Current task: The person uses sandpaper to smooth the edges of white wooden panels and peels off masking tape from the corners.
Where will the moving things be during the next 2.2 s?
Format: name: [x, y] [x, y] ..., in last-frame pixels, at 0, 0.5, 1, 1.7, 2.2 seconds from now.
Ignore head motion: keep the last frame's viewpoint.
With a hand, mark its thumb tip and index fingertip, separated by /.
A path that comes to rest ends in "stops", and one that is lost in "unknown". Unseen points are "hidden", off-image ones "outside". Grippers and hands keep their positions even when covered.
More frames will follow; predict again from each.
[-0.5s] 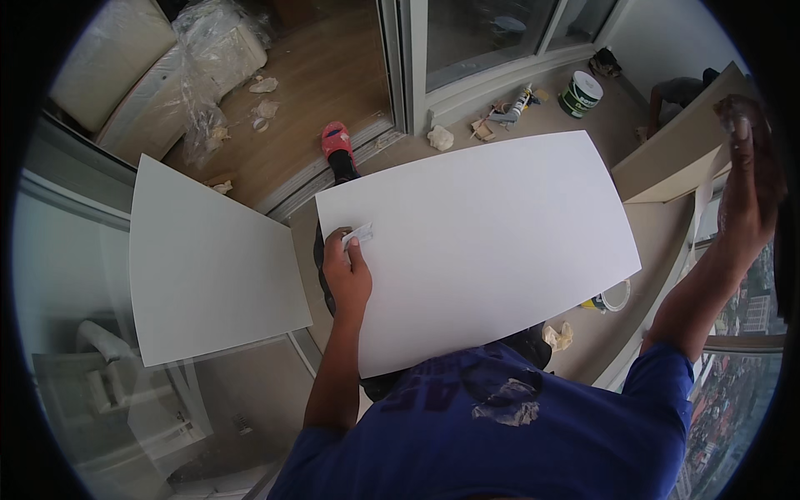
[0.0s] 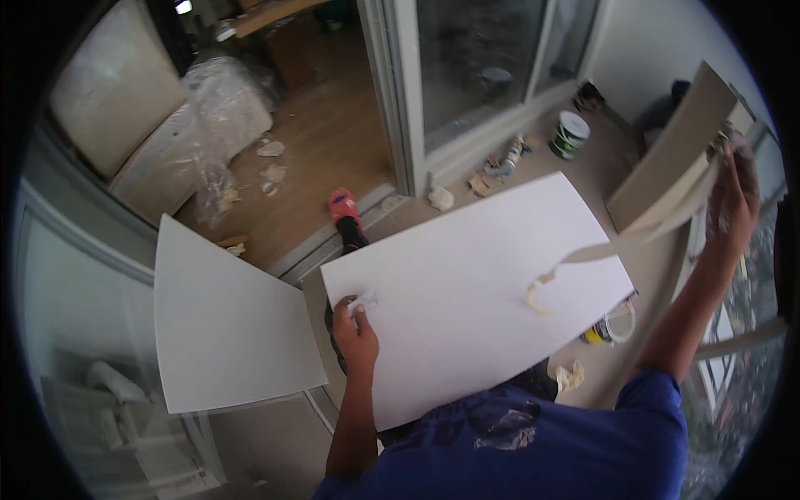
strip of beige masking tape: [635, 237] [527, 304] [622, 291] [561, 369] hidden
small folded piece of sandpaper: [364, 302] [348, 303] [341, 305] [359, 307] [362, 302]
left hand: [355, 308]/[348, 299] [344, 306]/[338, 300] [339, 306]/[333, 303] [354, 311]/[348, 302] [360, 305]/[357, 300]
right hand: [723, 150]/[722, 128] [504, 314]/[516, 278] [633, 277]/[629, 270] [565, 360]/[563, 354] [571, 374]/[568, 372]

